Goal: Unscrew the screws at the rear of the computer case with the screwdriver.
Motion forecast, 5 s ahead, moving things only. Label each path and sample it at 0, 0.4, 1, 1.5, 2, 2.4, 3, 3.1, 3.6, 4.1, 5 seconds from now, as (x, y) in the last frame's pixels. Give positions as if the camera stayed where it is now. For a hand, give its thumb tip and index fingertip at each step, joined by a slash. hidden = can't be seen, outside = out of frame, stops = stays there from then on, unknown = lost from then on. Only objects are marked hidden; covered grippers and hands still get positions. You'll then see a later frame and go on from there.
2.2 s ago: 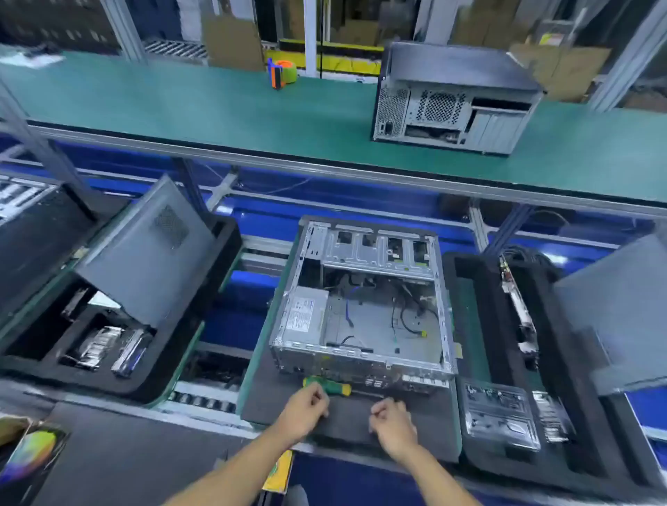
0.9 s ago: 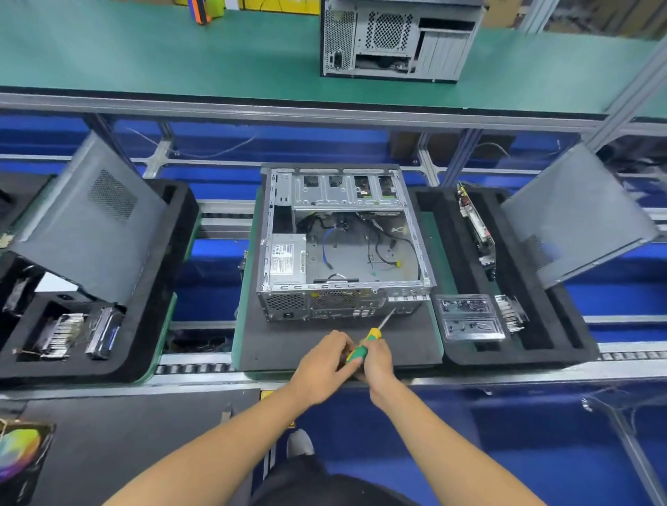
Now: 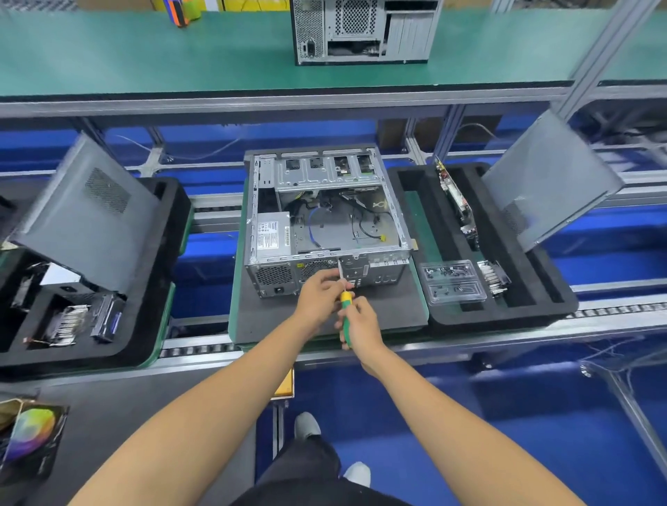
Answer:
left hand: (344, 283)/(340, 274) (345, 283)/(342, 270) (346, 282)/(344, 269) (349, 275)/(342, 271) (329, 249)/(327, 244) (343, 263)/(350, 244) (341, 272)/(356, 265) (342, 270)/(350, 266) (341, 261)/(345, 260) stops
right hand: (346, 313)/(345, 316) (348, 310)/(346, 316) (357, 304)/(350, 311) (350, 304)/(349, 310) (349, 313)/(333, 326) (350, 314)/(339, 326) (350, 312)/(355, 320) (346, 316)/(349, 319) (355, 321)/(337, 327) (346, 320)/(329, 328) (351, 314)/(332, 320)

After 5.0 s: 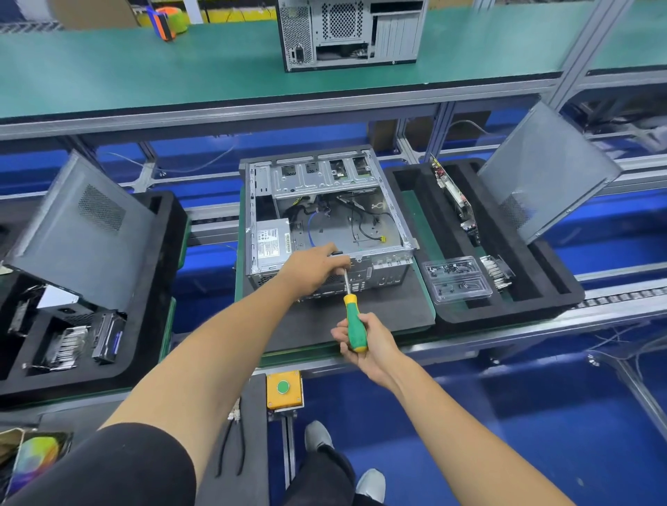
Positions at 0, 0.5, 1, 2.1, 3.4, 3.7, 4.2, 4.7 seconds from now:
right hand: (358, 318)/(339, 326) (345, 319)/(352, 323) (355, 317)/(335, 319) (356, 327)/(341, 332) (350, 336)/(347, 334) (358, 333)/(344, 332) (361, 330)/(341, 334) (361, 327)/(342, 334)

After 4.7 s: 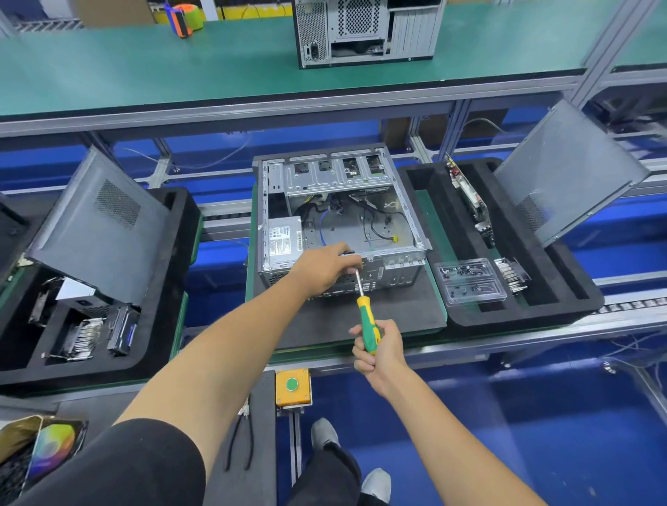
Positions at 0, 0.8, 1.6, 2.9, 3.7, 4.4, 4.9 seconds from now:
green and yellow screwdriver: (365, 306) (362, 308) (362, 307) (370, 311) (374, 296) (365, 235) (333, 235)
left hand: (352, 263)/(359, 262) (350, 264)/(362, 264) (351, 263)/(360, 262) (354, 265)/(364, 265) (351, 258)/(348, 255) (317, 222)/(324, 221) (324, 210)/(334, 225)
right hand: (372, 327)/(352, 334) (357, 327)/(363, 329) (350, 326)/(359, 323) (363, 321)/(367, 319) (368, 306)/(373, 306) (365, 245)/(365, 245) (347, 228)/(345, 239)

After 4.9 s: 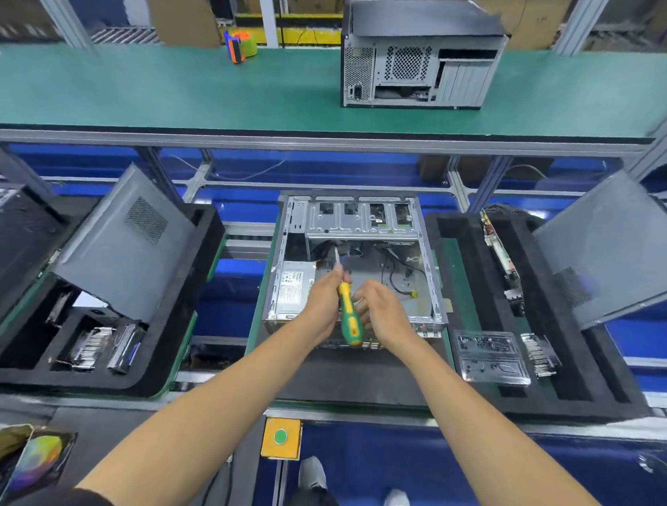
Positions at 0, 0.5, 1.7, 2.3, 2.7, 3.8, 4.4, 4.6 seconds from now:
green and yellow screwdriver: (345, 294) (334, 312) (474, 293) (415, 289) (322, 320) (318, 359) stops
left hand: (340, 266)/(348, 284) (317, 284)/(335, 293) (472, 353)/(474, 360) (417, 287)/(426, 289) (327, 316)/(333, 322) (319, 350)/(316, 330) stops
right hand: (361, 291)/(357, 301) (333, 327)/(348, 323) (475, 306)/(488, 309) (422, 294)/(429, 303) (359, 319)/(357, 298) (341, 326)/(321, 309) stops

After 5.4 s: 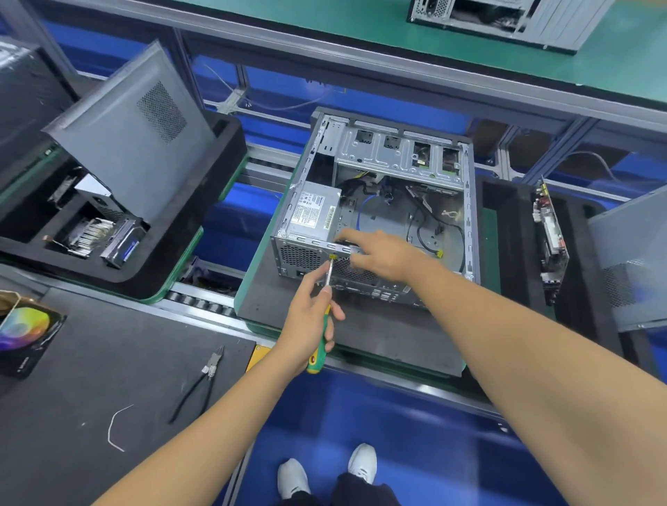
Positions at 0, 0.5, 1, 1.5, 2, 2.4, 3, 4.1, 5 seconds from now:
green and yellow screwdriver: (324, 311) (321, 312) (322, 309) (325, 306) (326, 307) (321, 308) (320, 327) (317, 321) (326, 295)
left hand: (328, 284)/(334, 262) (323, 288)/(325, 263) (326, 281)/(331, 257) (327, 280)/(332, 256) (336, 277)/(335, 275) (330, 278)/(342, 286) (324, 299)/(331, 282) stops

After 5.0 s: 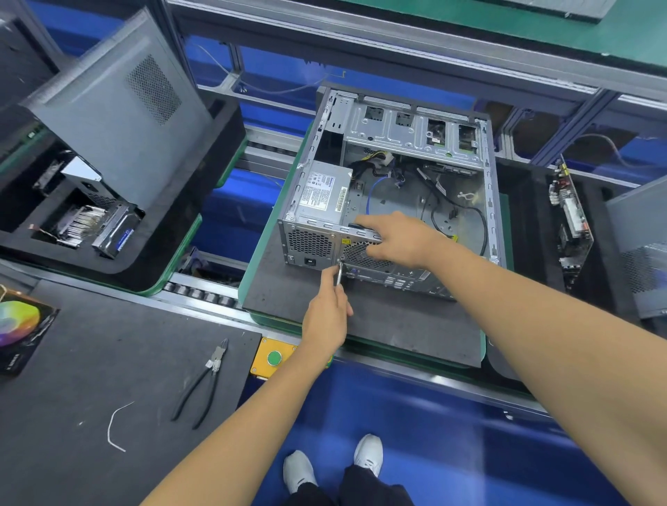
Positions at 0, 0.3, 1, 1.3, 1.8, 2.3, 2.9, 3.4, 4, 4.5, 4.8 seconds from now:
green and yellow screwdriver: (337, 284) (340, 282) (332, 314) (329, 312) (332, 309) (334, 309) (331, 310) (326, 309) stops
left hand: (337, 285)/(339, 268) (340, 288)/(337, 264) (347, 284)/(337, 287) (351, 310)/(337, 293) (352, 302)/(337, 285) (342, 299)/(339, 311) (343, 299)/(330, 315) (341, 297)/(319, 310) (340, 299)/(319, 309) (327, 296)/(337, 315) (335, 303)/(322, 318)

